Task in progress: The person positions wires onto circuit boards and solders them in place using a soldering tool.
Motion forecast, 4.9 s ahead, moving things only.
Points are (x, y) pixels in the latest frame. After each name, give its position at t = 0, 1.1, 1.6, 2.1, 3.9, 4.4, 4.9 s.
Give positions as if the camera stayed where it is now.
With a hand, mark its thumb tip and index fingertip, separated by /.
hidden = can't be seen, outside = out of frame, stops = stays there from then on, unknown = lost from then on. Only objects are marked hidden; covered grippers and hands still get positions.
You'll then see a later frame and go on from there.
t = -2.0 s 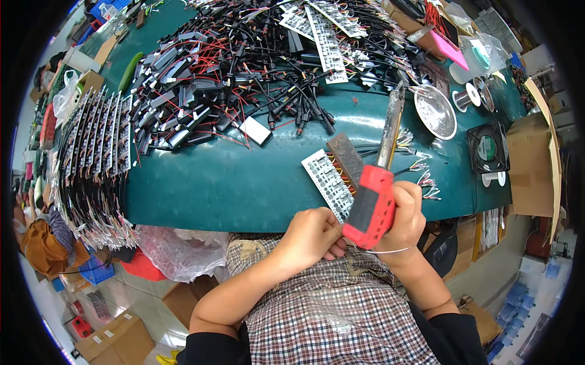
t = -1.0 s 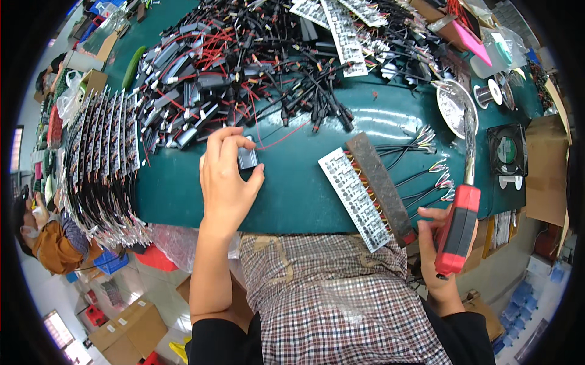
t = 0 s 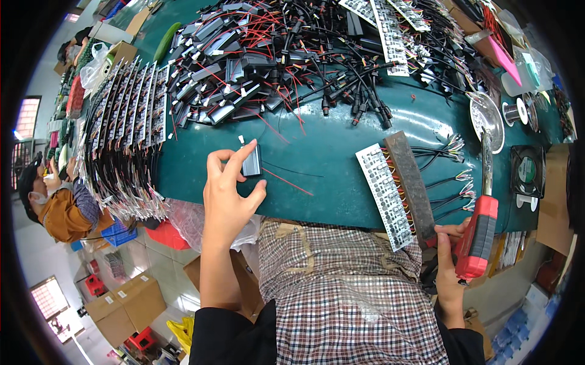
red soldering gun: (481, 221) (499, 232) (465, 209) (467, 215) (445, 220) (468, 228) (435, 250)
grey module with red and black wires: (250, 160) (229, 154) stops
black connector cable: hidden (330, 62) (368, 229) (374, 244) hidden (344, 202) (341, 171)
left hand: (258, 184)/(251, 144) (330, 67)/(320, 61) (388, 237)/(391, 217) (391, 253)/(391, 236) (373, 247)/(386, 236) (362, 200)/(362, 185) (348, 166)/(345, 161)
right hand: (442, 237)/(459, 219) (454, 245)/(474, 227) (406, 240)/(436, 204) (404, 245)/(433, 217) (390, 244)/(422, 216) (400, 252)/(426, 224) (397, 275)/(405, 257)

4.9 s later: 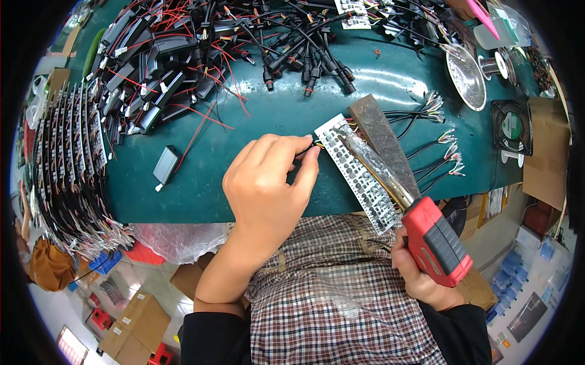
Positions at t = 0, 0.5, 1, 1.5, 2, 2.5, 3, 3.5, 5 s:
red soldering gun: (426, 226) (417, 218) (421, 217) (429, 219) (428, 221) (422, 219) (420, 220) (426, 224) (445, 233)
black connector cable: (300, 155) (305, 157) (312, 149) (312, 149) (304, 152) (311, 150) (313, 149) hidden (315, 150)
right hand: (387, 259)/(392, 239) (381, 253)/(384, 233) (382, 251)/(386, 234) (389, 251)/(390, 236) (390, 253)/(390, 234) (388, 252)/(388, 234) (387, 254)/(386, 234) (389, 256)/(389, 236) (395, 260)/(401, 247)

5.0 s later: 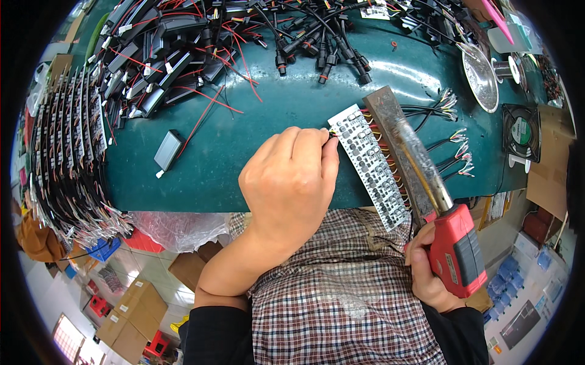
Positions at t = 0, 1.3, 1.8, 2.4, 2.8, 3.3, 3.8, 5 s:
red soldering gun: (452, 234) (422, 198) (456, 219) (435, 238) stops
black connector cable: (326, 140) (290, 157) (298, 151) (301, 144) (329, 139) (329, 137) hidden hidden
left hand: (328, 145)/(322, 142) (313, 150)/(312, 137) (309, 148)/(320, 144) (315, 151)/(326, 143) (320, 150)/(327, 144) (318, 152)/(325, 144) (328, 152)/(327, 145) (324, 155)/(328, 152)
right hand: (400, 258)/(408, 245) (397, 220)/(437, 193) (405, 233)/(445, 209) (398, 262)/(400, 248) stops

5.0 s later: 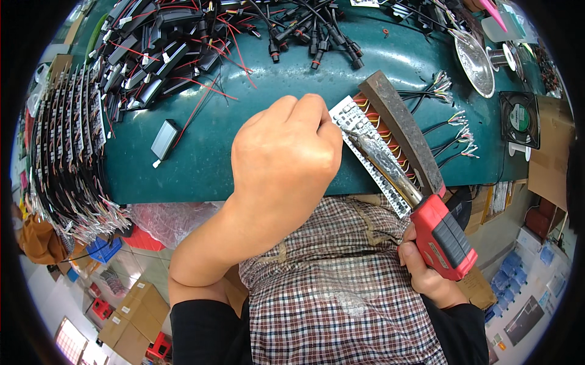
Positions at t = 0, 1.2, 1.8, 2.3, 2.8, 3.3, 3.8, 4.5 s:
red soldering gun: (434, 223) (455, 219) (458, 217) (460, 216) (462, 213) (464, 214) (466, 213) (451, 186)
black connector cable: hidden hidden hidden (313, 136) (289, 144) stops
black connector cable: hidden hidden hidden hidden hidden (308, 18) (289, 58) (350, 233)
left hand: (319, 139)/(323, 135) (318, 135)/(323, 132) (315, 139)/(318, 134) (318, 137)/(317, 127) (303, 81)/(292, 77) (302, 21)/(284, 16) (290, 73)/(297, 52) (372, 232)/(374, 214)
right hand: (396, 251)/(399, 235) (416, 240)/(424, 238) (419, 238)/(427, 237) (420, 237)/(429, 234) (424, 235)/(431, 231) (429, 232)/(434, 230) (428, 233)/(434, 228) (382, 226)/(403, 194)

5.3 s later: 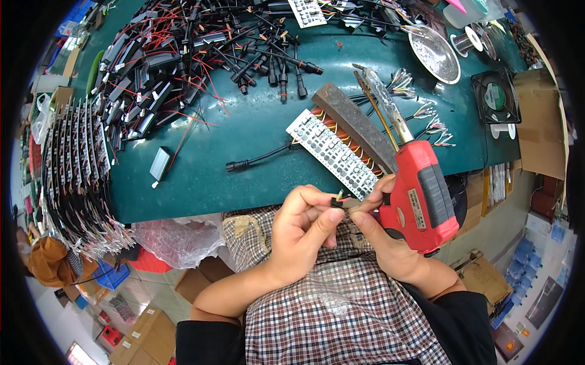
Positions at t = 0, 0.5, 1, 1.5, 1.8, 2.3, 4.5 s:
red soldering gun: (418, 180) (421, 178) (436, 193) (424, 216) (412, 210) (411, 208) (422, 216)
black connector cable: (335, 203) (330, 228) (284, 186) (283, 165) (284, 166) (287, 172) (299, 153)
left hand: (336, 213)/(331, 201) (347, 223)/(346, 209) (302, 179)/(296, 165) (294, 154)/(287, 152) (295, 155)/(288, 154) stops
right hand: (355, 223)/(373, 190) (357, 217)/(372, 185) (369, 227)/(385, 197) (390, 246)/(393, 223) (380, 242)/(380, 224) (384, 235)/(386, 227) (389, 244)/(389, 231)

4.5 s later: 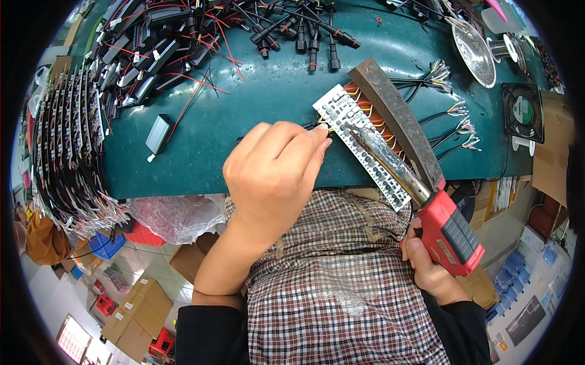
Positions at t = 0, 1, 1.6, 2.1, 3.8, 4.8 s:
black connector cable: (324, 133) hidden hidden (295, 153) (331, 138) hidden
left hand: (316, 139)/(315, 131) (318, 142)/(321, 137) (317, 142)/(320, 135) (326, 140)/(318, 130) (324, 143)/(321, 145) (316, 144)/(324, 128)
right hand: (404, 243)/(405, 229) (397, 245)/(399, 231) (403, 246)/(404, 229) (414, 241)/(419, 233) (402, 249)/(404, 237) (408, 246)/(409, 236)

